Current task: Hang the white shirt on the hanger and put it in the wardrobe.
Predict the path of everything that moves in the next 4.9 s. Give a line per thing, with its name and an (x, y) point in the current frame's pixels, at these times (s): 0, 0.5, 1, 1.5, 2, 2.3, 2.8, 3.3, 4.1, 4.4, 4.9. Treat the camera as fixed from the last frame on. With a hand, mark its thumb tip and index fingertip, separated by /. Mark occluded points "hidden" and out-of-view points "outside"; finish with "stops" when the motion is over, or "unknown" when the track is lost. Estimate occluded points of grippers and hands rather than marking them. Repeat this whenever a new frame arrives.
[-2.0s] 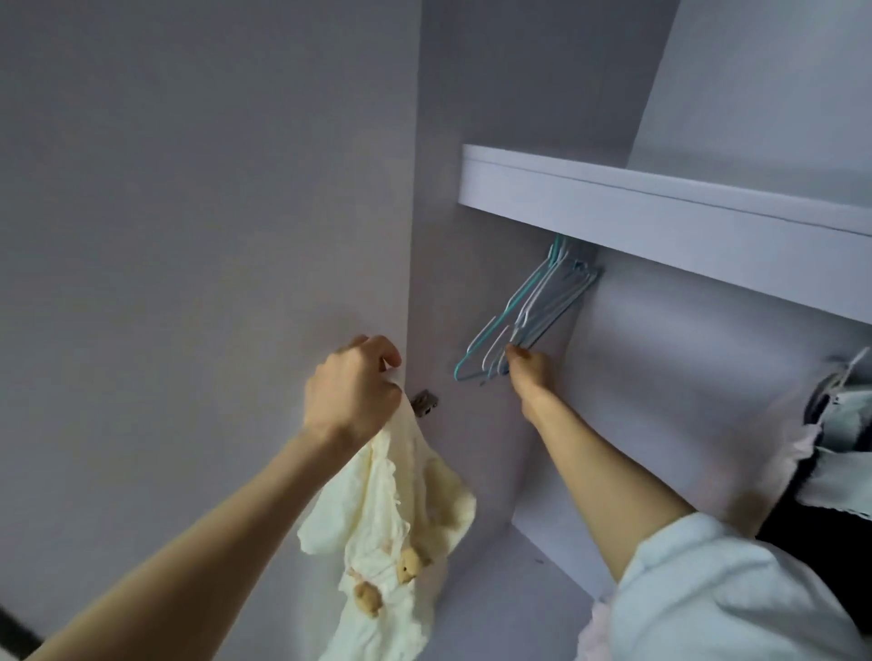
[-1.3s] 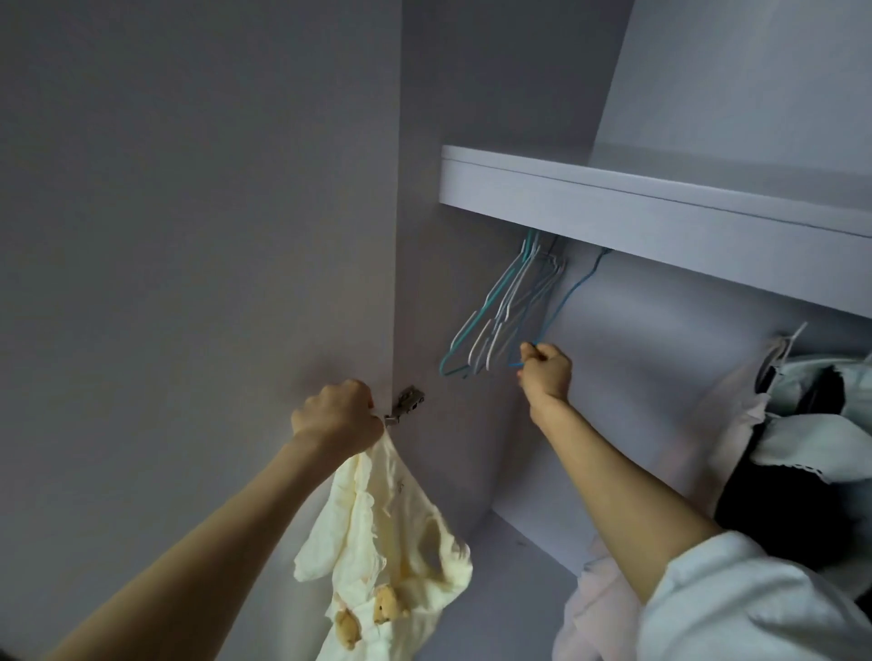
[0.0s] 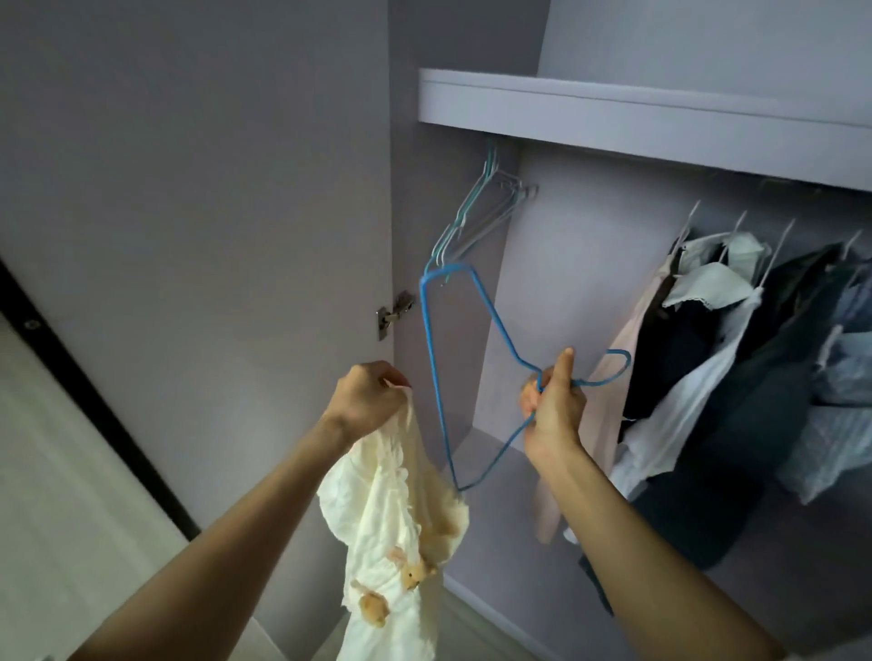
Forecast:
white shirt: (391, 525) (373, 492) (336, 492) (339, 522) (398, 500) (375, 516) (363, 550) (388, 531) (455, 492) (539, 473) (572, 385)
blue hanger: (488, 375) (473, 361) (454, 351) (407, 384) (433, 404) (439, 401) (394, 428) (389, 410) (460, 357) (533, 320) (593, 237)
left hand: (394, 395)/(411, 388) (324, 345)/(342, 334) (302, 335)/(318, 324) (303, 360)/(334, 342) (218, 395)/(245, 379) (234, 422)/(251, 402) (301, 429)/(306, 433) (314, 415)/(324, 417) (370, 354)/(384, 357) (471, 306)/(456, 286) (538, 216)/(548, 169)
right hand: (564, 348)/(548, 384) (518, 321)/(512, 346) (463, 338)/(468, 354) (450, 341)/(446, 365) (475, 327)/(465, 351) (474, 323)/(469, 346) (401, 365)/(415, 388) (385, 341)/(401, 365) (579, 396)/(570, 382) (644, 417)/(619, 362) (631, 319)/(630, 279)

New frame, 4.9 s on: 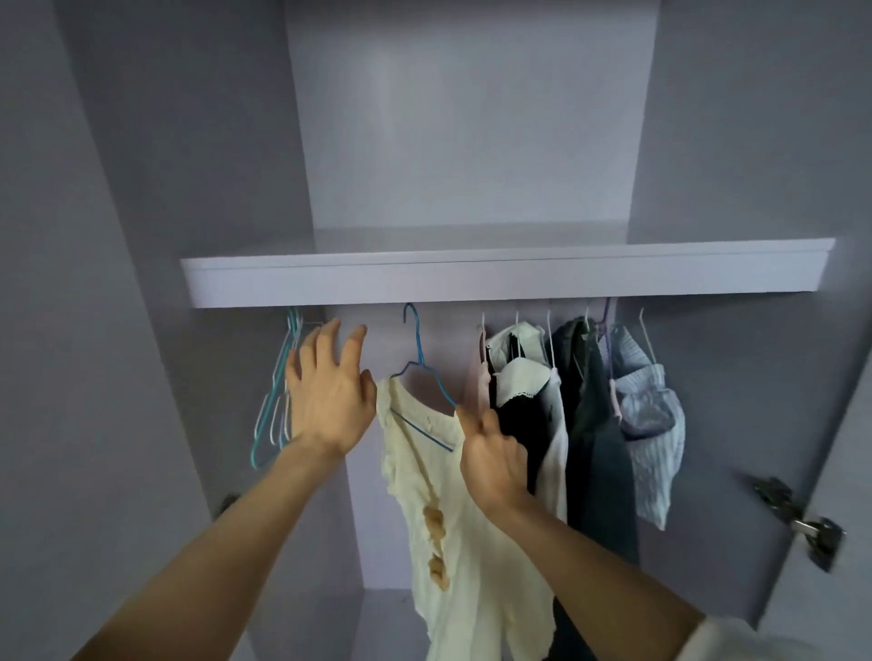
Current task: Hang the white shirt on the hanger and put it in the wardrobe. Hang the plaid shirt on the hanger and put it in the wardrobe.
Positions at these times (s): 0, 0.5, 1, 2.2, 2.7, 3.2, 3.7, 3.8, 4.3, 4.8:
white shirt: (456, 532) (439, 484) (438, 469) (433, 487) (433, 487) hidden hidden hidden hidden hidden
blue hanger: (420, 382) (428, 357) (443, 348) (438, 357) hidden hidden hidden hidden hidden hidden
left hand: (360, 373)/(354, 326) (381, 347)/(380, 285) (389, 343)/(381, 282) outside/(245, 622) unknown
right hand: (480, 437)/(463, 398) (469, 411)/(463, 378) (468, 400)/(469, 367) (350, 616)/(326, 595) unknown

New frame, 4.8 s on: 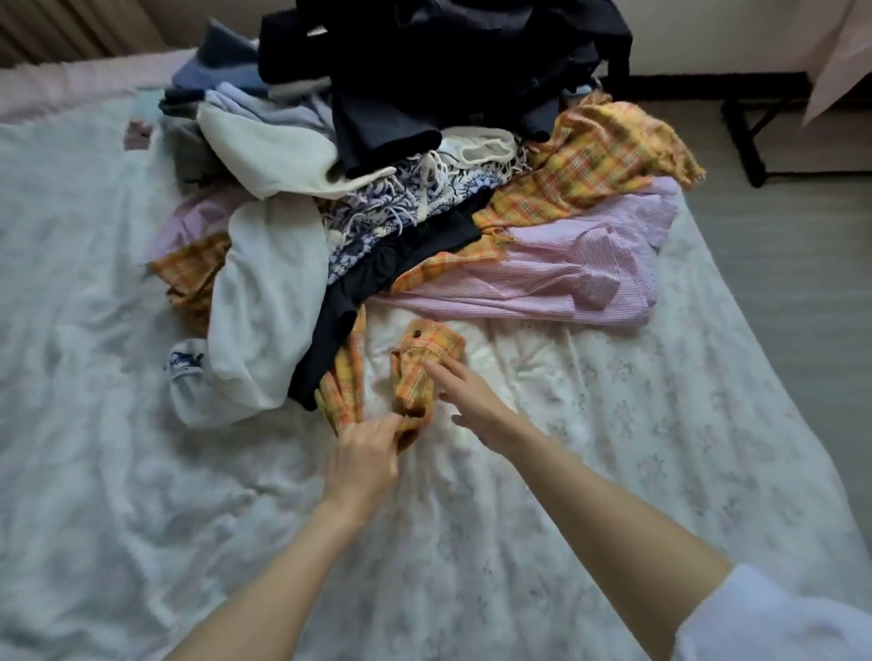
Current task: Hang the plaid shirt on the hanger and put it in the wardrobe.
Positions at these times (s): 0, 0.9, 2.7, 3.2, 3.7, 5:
orange plaid shirt: (504, 218) (581, 499) outside outside outside hidden
white and blue patterned fringed garment: (313, 259) (451, 385) hidden hidden hidden hidden
left hand: (385, 437)/(398, 431) (480, 591)/(466, 496) unknown
right hand: (423, 361)/(434, 358) (653, 587)/(610, 593) unknown

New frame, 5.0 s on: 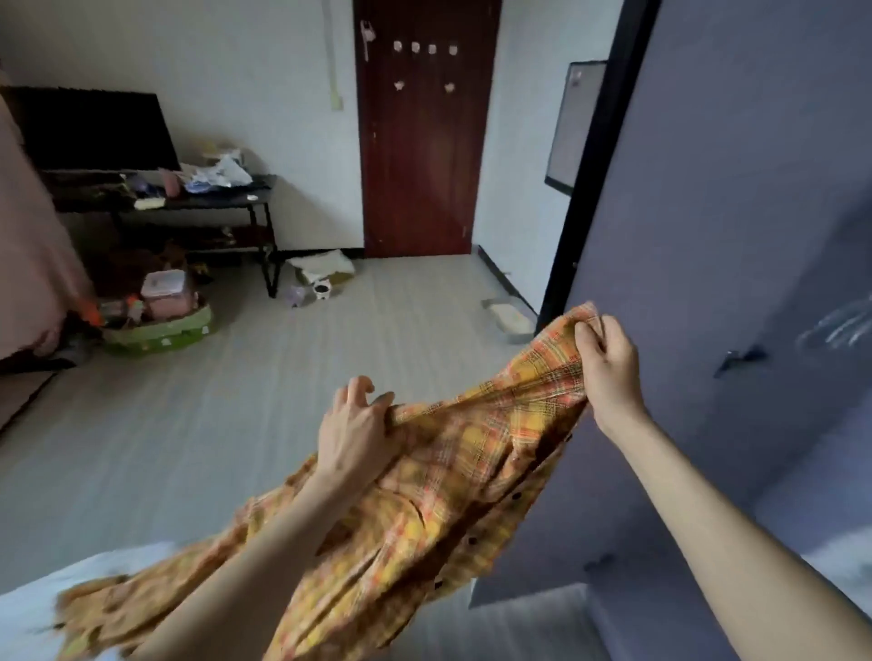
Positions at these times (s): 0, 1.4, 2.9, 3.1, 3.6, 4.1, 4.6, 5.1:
orange plaid shirt: (422, 504) (793, 414) (663, 502) (659, 511) (679, 516) (670, 513) (711, 506) (688, 500)
white hanger: hidden outside outside outside (868, 411) outside (782, 496) outside
left hand: (391, 422)/(393, 390) (783, 317)/(789, 309) (717, 382)/(720, 382) (702, 390)/(704, 391) (681, 392)/(685, 392) (685, 390)/(699, 397) (762, 372)/(761, 393) (634, 372)/(645, 356)
right hand: (575, 323)/(569, 330) (861, 314)/(845, 328) (863, 504)/outside outside outside outside (743, 431)/(758, 431) (813, 405)/(788, 369)

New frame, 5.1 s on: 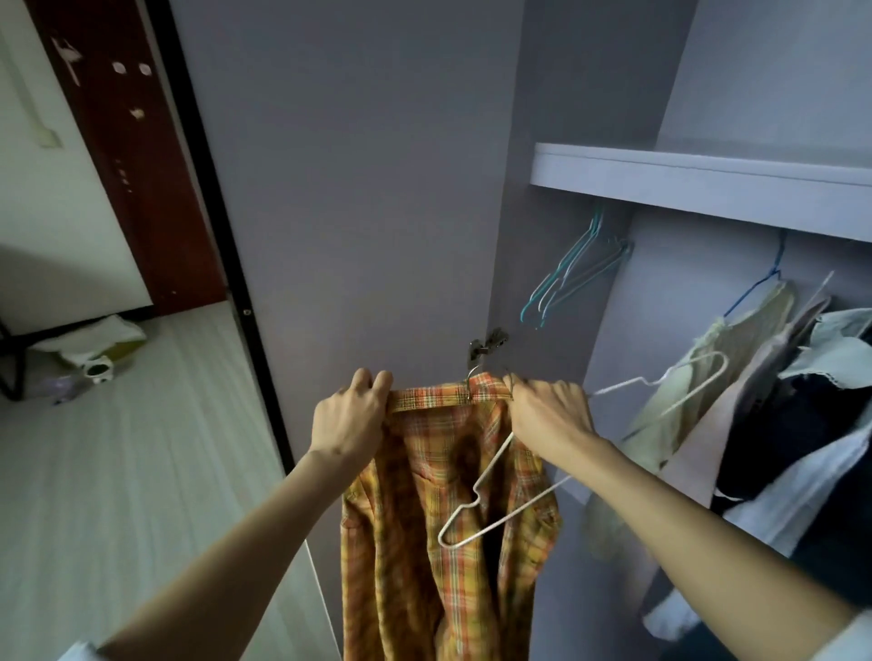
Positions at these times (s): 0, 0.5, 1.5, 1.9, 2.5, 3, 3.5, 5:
orange plaid shirt: (443, 518) (420, 512) (382, 535) (409, 538) (402, 539) (392, 516) (406, 518) (440, 521)
white hanger: (572, 436) (549, 436) (480, 463) (469, 462) (459, 454) (413, 410) (427, 400) (437, 394)
left hand: (373, 402)/(383, 380) (362, 397)/(381, 372) (413, 417)/(422, 396) (420, 413)/(410, 391) (392, 404)/(394, 388) (331, 392)/(341, 392) (349, 396)/(351, 406) (400, 376)/(390, 382)
right hand: (519, 387)/(500, 358) (521, 380)/(517, 364) (489, 446)/(467, 442) (492, 447)/(461, 440) (539, 431)/(526, 429) (542, 399)/(539, 386) (489, 396)/(487, 365) (530, 381)/(519, 374)

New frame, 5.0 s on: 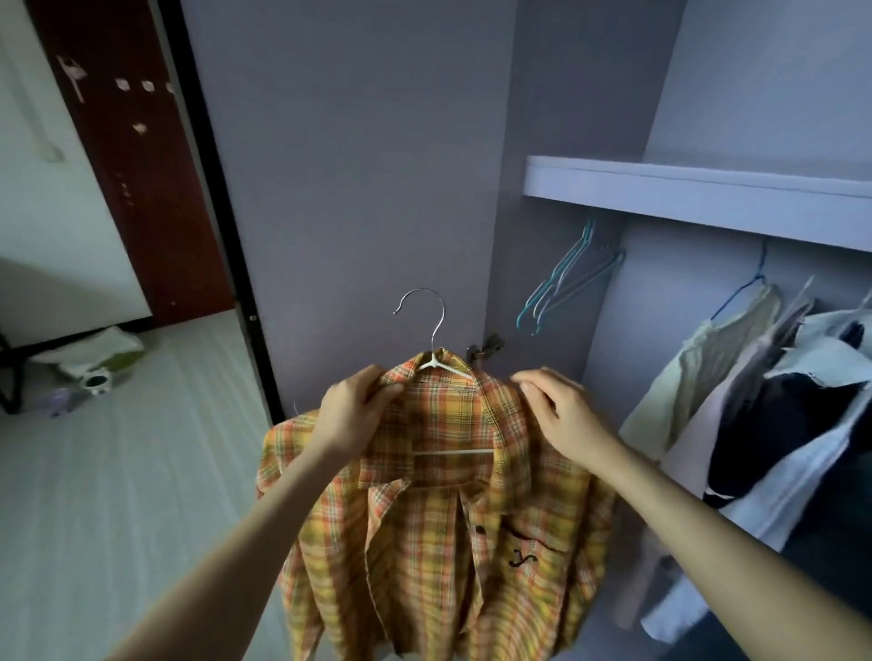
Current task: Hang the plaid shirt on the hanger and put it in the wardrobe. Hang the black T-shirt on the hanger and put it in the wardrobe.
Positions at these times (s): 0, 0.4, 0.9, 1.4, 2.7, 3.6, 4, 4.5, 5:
orange plaid shirt: (436, 518) (481, 499) (573, 460) (604, 371) (576, 391) (446, 627) hidden hidden hidden
white hanger: (433, 398) (483, 384) (589, 305) (657, 253) (671, 244) hidden hidden hidden hidden
left hand: (398, 381)/(388, 387) (451, 368)/(443, 368) (530, 343)/(525, 312) (582, 263)/(596, 211) (535, 309)/(544, 276) outside unknown
right hand: (523, 385)/(513, 378) (609, 421)/(610, 425) (650, 386)/(641, 374) (655, 332)/(657, 308) (587, 361)/(583, 348) outside unknown

